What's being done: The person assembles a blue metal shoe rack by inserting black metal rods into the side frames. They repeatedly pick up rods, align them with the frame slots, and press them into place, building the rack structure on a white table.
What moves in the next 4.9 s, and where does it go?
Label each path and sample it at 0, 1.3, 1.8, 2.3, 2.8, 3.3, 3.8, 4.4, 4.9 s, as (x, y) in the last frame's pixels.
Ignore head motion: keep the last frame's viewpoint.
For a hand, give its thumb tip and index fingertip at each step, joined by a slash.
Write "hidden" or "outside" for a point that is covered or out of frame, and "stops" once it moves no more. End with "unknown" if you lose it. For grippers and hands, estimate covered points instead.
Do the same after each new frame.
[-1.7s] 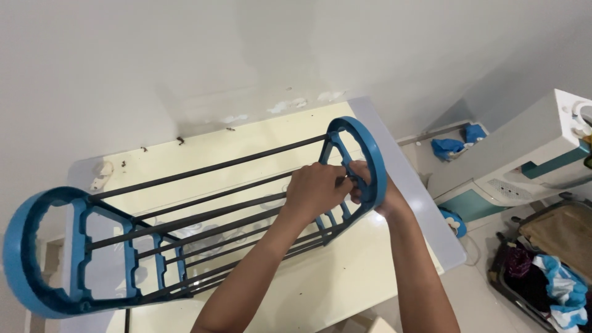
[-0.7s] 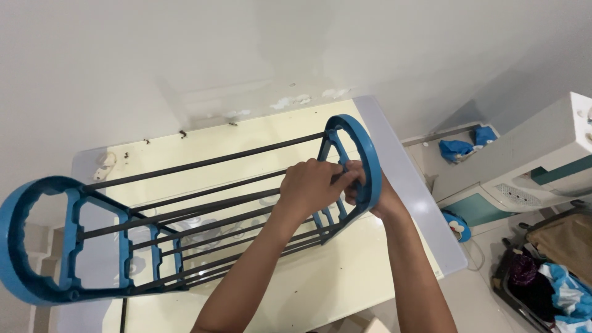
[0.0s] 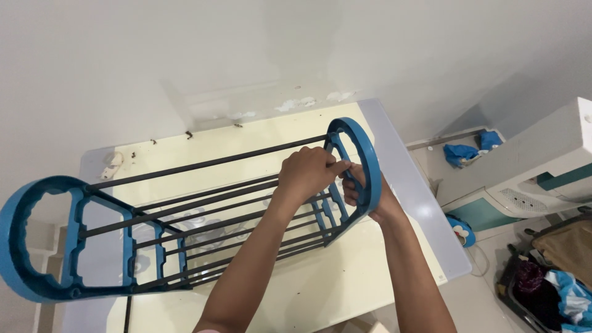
left hand: (347, 166)/(330, 183) (335, 160)/(321, 170) (304, 148)/(308, 149) (302, 140)/(303, 144) (302, 141)/(306, 144) (309, 140)/(309, 133) (327, 177)/(329, 172) (303, 154)/(300, 148) (299, 147)/(301, 146)
right hand: (352, 161)/(345, 173) (349, 160)/(349, 171) (334, 158)/(343, 135) (332, 160)/(340, 136) (338, 151)/(336, 136) stops

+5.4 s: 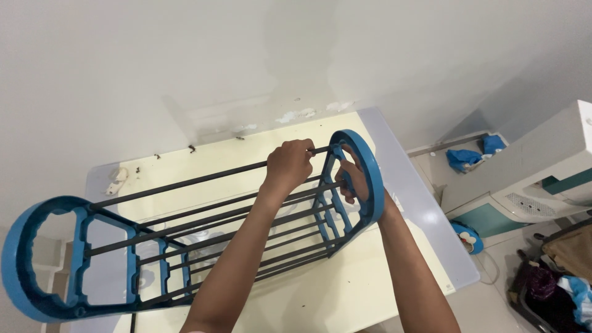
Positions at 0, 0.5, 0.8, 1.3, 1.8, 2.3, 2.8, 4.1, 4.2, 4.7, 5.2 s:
blue shoe rack with black rods: (222, 233) (221, 231) (220, 232) (218, 228) (224, 221) stops
black metal rod: (220, 216) (220, 216) (219, 215) (217, 214) (214, 202) stops
black metal rod: (132, 324) (132, 324) (132, 324) (132, 324) (132, 324) (132, 324) (132, 324) outside outside outside outside
left hand: (306, 157)/(311, 156) (313, 152)/(314, 145) (338, 188)/(330, 181) (334, 187)/(337, 170) (331, 188)/(325, 176) (334, 233)/(328, 215) (295, 292)/(282, 269) outside outside outside outside
right hand: (344, 162)/(342, 146) (341, 160)/(342, 144) (343, 161)/(341, 144) (339, 162)/(340, 145) (356, 161)/(346, 152) (361, 231)/(364, 204) (302, 289)/(302, 261) outside outside outside outside

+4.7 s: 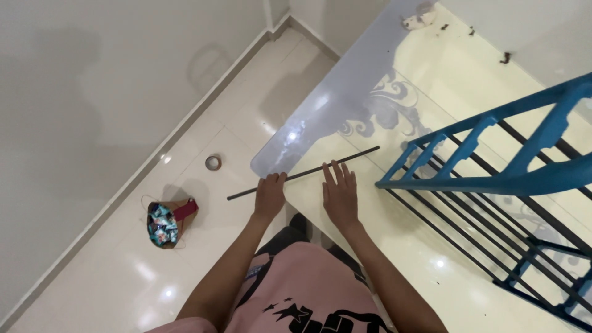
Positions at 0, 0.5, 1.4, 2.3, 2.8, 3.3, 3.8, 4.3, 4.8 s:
blue shoe rack with black rods: (513, 194) (513, 194) (513, 194) (513, 194) (568, 223) (590, 237) outside outside outside
black metal rod: (303, 173) (284, 185) (434, 285) outside outside outside outside outside outside
left hand: (278, 187)/(284, 175) (261, 179)/(264, 177) (326, 195)/(324, 186) (472, 239)/(490, 232) (481, 204)/(480, 173) (473, 186)/(476, 164) (467, 192)/(468, 171) (515, 231)/(531, 215) outside
right hand: (324, 185)/(326, 164) (316, 186)/(312, 176) (387, 228)/(390, 217) (514, 257)/(513, 244) (547, 243)/(546, 227) (540, 233)/(540, 216) (539, 242)/(537, 221) (560, 255)/(583, 239) outside

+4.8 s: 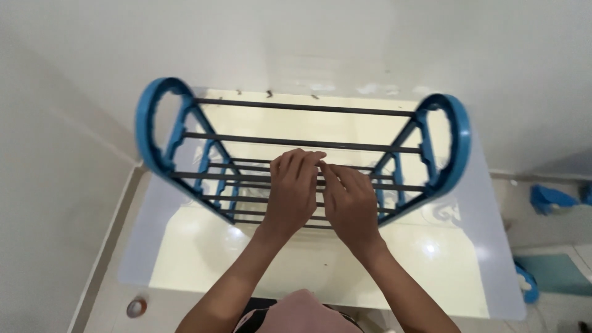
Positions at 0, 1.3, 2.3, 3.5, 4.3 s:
blue shoe rack with black rods: (303, 166) (305, 163) (305, 164) (301, 165) (288, 159)
black metal rod: (298, 181) (296, 182) (295, 185) (291, 185) (276, 160)
left hand: (314, 172)/(322, 156) (381, 183)/(378, 182) (385, 194)/(380, 188) (399, 199)/(398, 187) (333, 195)/(335, 179)
right hand: (330, 181)/(324, 165) (445, 186)/(449, 185) (476, 184)/(452, 176) (437, 166)/(406, 159) (383, 217)/(406, 193)

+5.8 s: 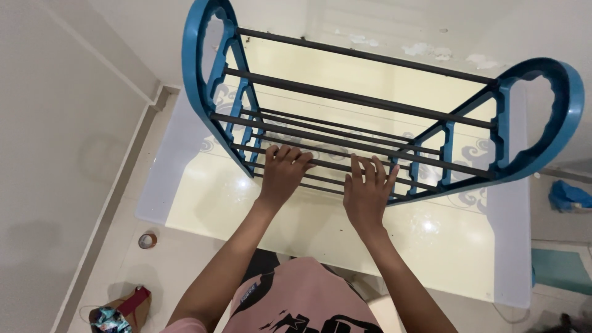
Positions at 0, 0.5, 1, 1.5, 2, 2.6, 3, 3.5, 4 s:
blue shoe rack with black rods: (347, 125) (341, 122) (340, 129) (335, 159) (331, 183) (328, 195) (326, 198) (325, 191) (325, 191)
left hand: (314, 165)/(309, 157) (315, 158)/(309, 150) (316, 153)/(310, 150) (319, 158)/(312, 152) (318, 161)/(311, 157) (317, 166)/(312, 165) (315, 167)/(309, 166) (310, 182)/(308, 168) (278, 212)/(276, 198)
right hand: (349, 176)/(353, 156) (339, 192)/(355, 170) (351, 189)/(358, 167) (346, 210)/(354, 190) (344, 224)/(349, 217) (343, 225)/(350, 219) (343, 223)/(354, 205) (338, 225)/(349, 201) (309, 221)/(315, 199)

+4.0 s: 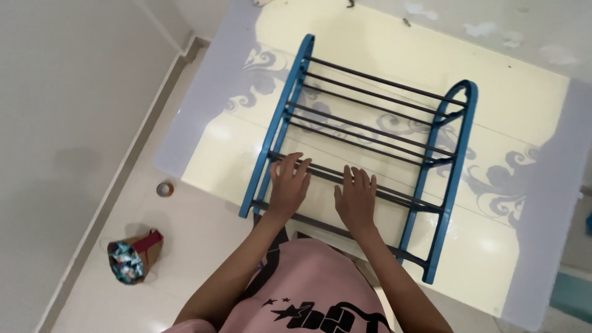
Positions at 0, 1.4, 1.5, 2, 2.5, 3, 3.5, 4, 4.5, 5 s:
blue shoe rack with black rods: (356, 155) (369, 143) (372, 141) (372, 139) (370, 140) (370, 140) (372, 139) (374, 138) (372, 138) (373, 133)
left hand: (309, 176)/(309, 161) (261, 178)/(260, 174) (262, 178)/(263, 173) (262, 184)/(263, 176) (261, 190)/(260, 175) (259, 189)/(259, 177) (259, 189)/(260, 177) (260, 187)/(261, 178) (260, 187)/(260, 177) (269, 192)/(258, 172)
right hand: (337, 188)/(347, 167) (300, 199)/(307, 198) (305, 197)/(310, 196) (281, 192)/(281, 186) (265, 186)/(267, 179) (263, 185)/(269, 181) (264, 186)/(271, 179) (264, 186)/(276, 182) (265, 182)/(276, 180) (279, 187)/(286, 186)

